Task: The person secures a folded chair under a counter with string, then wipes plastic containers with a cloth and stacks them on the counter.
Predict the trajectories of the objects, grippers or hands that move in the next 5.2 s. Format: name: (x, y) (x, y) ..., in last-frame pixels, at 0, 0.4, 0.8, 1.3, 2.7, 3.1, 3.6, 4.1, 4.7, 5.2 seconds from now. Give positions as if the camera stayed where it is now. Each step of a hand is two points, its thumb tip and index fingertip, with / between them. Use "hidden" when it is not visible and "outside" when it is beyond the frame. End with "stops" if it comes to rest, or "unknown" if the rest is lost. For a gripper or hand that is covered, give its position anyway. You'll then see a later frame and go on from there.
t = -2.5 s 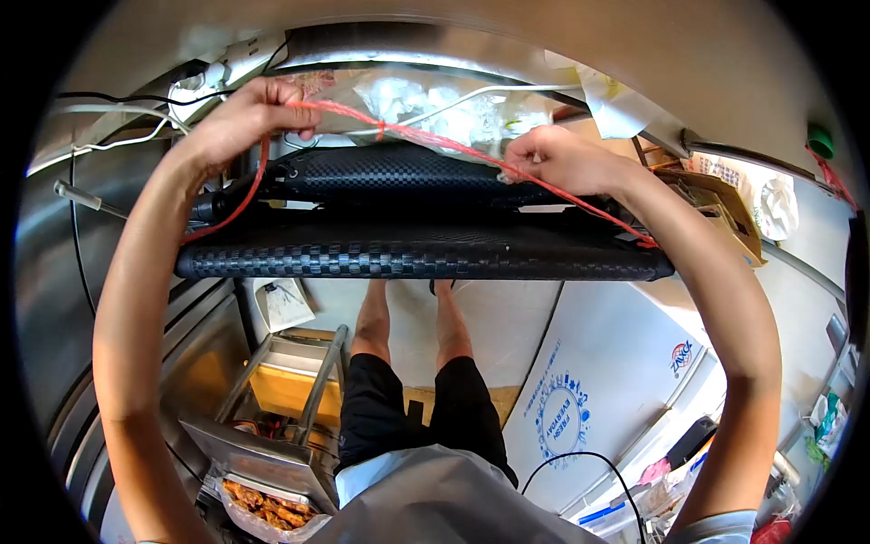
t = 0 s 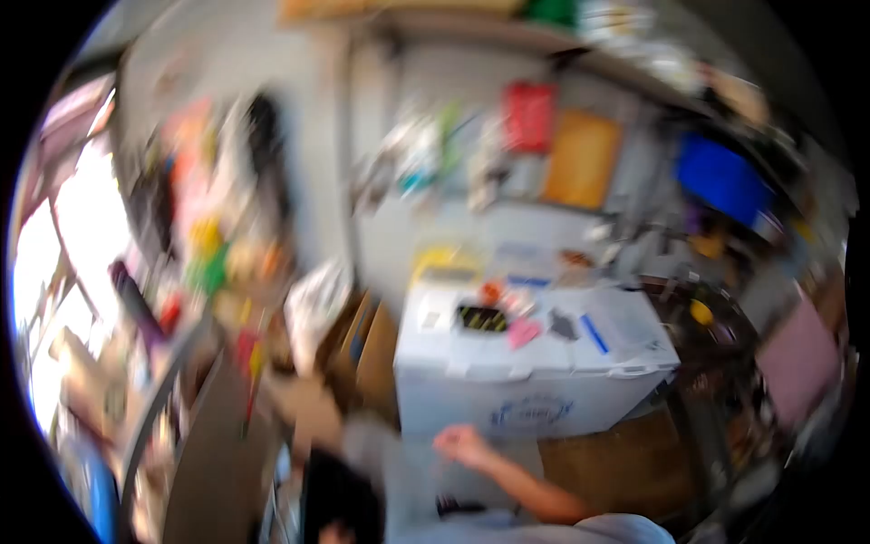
small white stick: hidden (397, 460) (334, 449) (326, 403) (592, 409) (692, 402) hidden hidden hidden hidden
left hand: (349, 527)/(342, 515) outside/(336, 543) outside (355, 513)/(343, 512) (421, 480)/(422, 487) (580, 418)/(575, 420) (623, 397)/(621, 399) (664, 393)/(662, 393) (704, 390)/(704, 391) unknown
right hand: (436, 445)/(435, 446) (400, 459)/(403, 461) (337, 448)/(341, 447) (332, 401)/(333, 400) (597, 406)/(597, 405) (693, 404)/(691, 406) (720, 428)/(719, 431) (741, 465)/(740, 468) (741, 462)/(738, 464) unknown

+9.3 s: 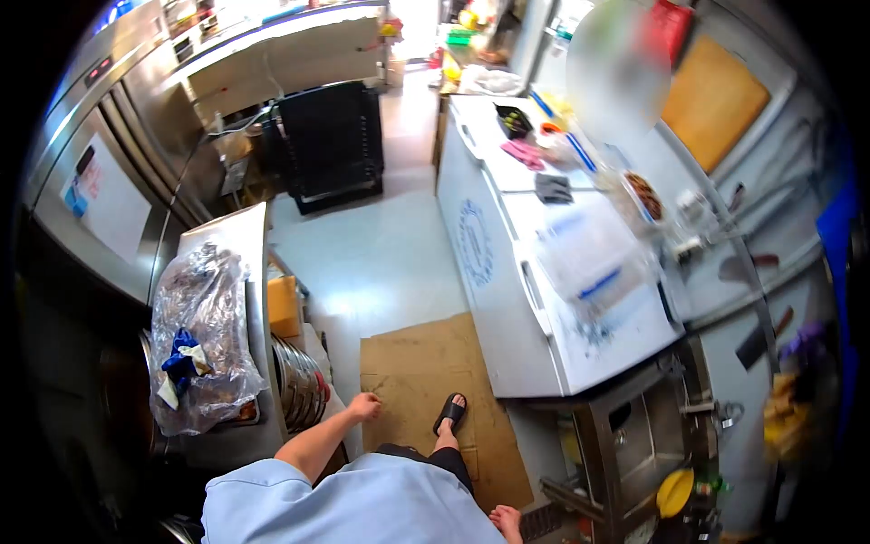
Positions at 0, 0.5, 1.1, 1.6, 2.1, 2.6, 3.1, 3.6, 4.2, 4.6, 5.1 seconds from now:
black folding chair: (326, 144) (326, 144) (326, 144) (326, 144) (326, 144) (326, 144) (326, 144) (321, 123) (317, 120) (309, 116) (305, 110)
left hand: (379, 402)/(381, 402) (334, 361)/(338, 362) (296, 185)/(298, 186) (324, 160)/(323, 163) (293, 80)/(292, 81) (307, 91)/(304, 98) (308, 93)/(306, 98) (276, 88)/(269, 90) (280, 96)/(265, 106) (272, 95)/(256, 107) (269, 99)/(259, 105)
right hand: (497, 503)/(496, 502) (497, 312)/(496, 314) (436, 192)/(436, 195) (423, 126)/(423, 128) (357, 72)/(360, 75) (333, 95)/(336, 97) (333, 90)/(335, 92) (357, 75)/(360, 79) (351, 76)/(351, 81) stops

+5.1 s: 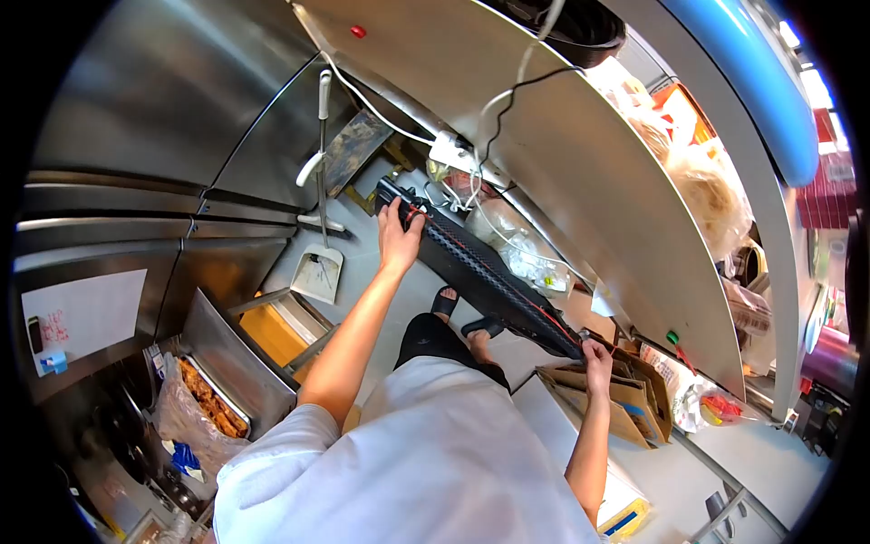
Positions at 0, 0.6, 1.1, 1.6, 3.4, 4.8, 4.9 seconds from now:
black folding chair: (483, 275) (465, 266) (456, 251) (447, 239) (596, 435) hidden hidden
left hand: (420, 217)/(394, 198) (401, 233)/(379, 207) (401, 139)/(403, 134) (428, 124)/(433, 123) unknown
right hand: (587, 341)/(584, 341) (550, 309)/(559, 303) (521, 307)/(538, 292) (502, 279)/(522, 279) unknown

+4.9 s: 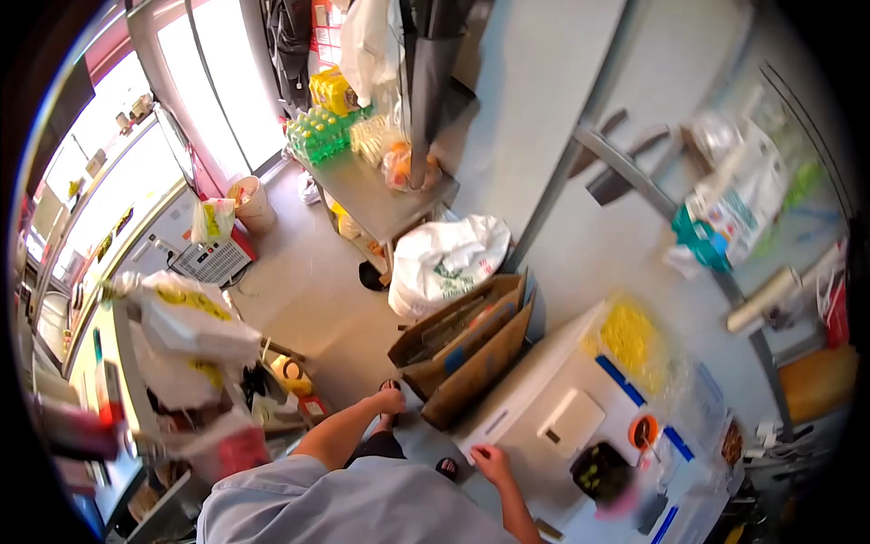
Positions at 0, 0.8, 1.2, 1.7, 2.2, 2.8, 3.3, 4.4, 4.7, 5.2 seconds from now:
gray cloth: hidden hidden (169, 373) (169, 373) (169, 373) (165, 372) (97, 403) (68, 438) hidden hidden
left hand: (405, 409)/(403, 402) (320, 304)/(320, 303) (278, 312)/(282, 315) (220, 222)/(222, 225) (213, 274)/(216, 279) (157, 379)/(157, 386) (86, 402)/(91, 408) (101, 492)/(104, 492) (101, 495)/(104, 499) (81, 448)/(85, 453)
right hand: (469, 453)/(473, 446) (447, 367)/(456, 362) (384, 267)/(393, 268) (283, 163)/(287, 161) (235, 176)/(235, 175) (134, 267)/(132, 271) (90, 383)/(95, 389) (66, 439)/(69, 444) unknown

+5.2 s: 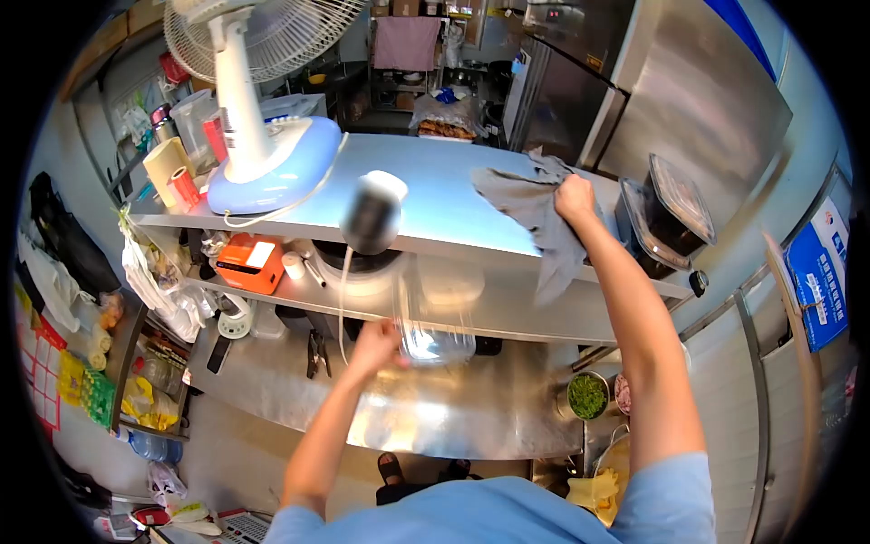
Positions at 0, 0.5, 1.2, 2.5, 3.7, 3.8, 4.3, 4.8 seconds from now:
gray cloth: (537, 218) (449, 267) (347, 392) (418, 423) (473, 425) (479, 422) (436, 416) (430, 416)
clear plastic container: (435, 324) (389, 393) (364, 414) (418, 431) (415, 414) stops
left hand: (400, 333)/(404, 328) (351, 410)/(361, 394) (336, 434)/(338, 419) (403, 423)/(406, 410) (413, 398)/(411, 372) (418, 413)/(426, 390) (410, 391)/(415, 387) (407, 388)/(410, 377)
right hand: (557, 190)/(561, 191) (451, 219)/(438, 205) (363, 268)/(371, 202) (415, 433)/(415, 421) (461, 423)/(468, 410) (470, 427)/(467, 411) (432, 412)/(438, 398) (419, 434)/(421, 412)

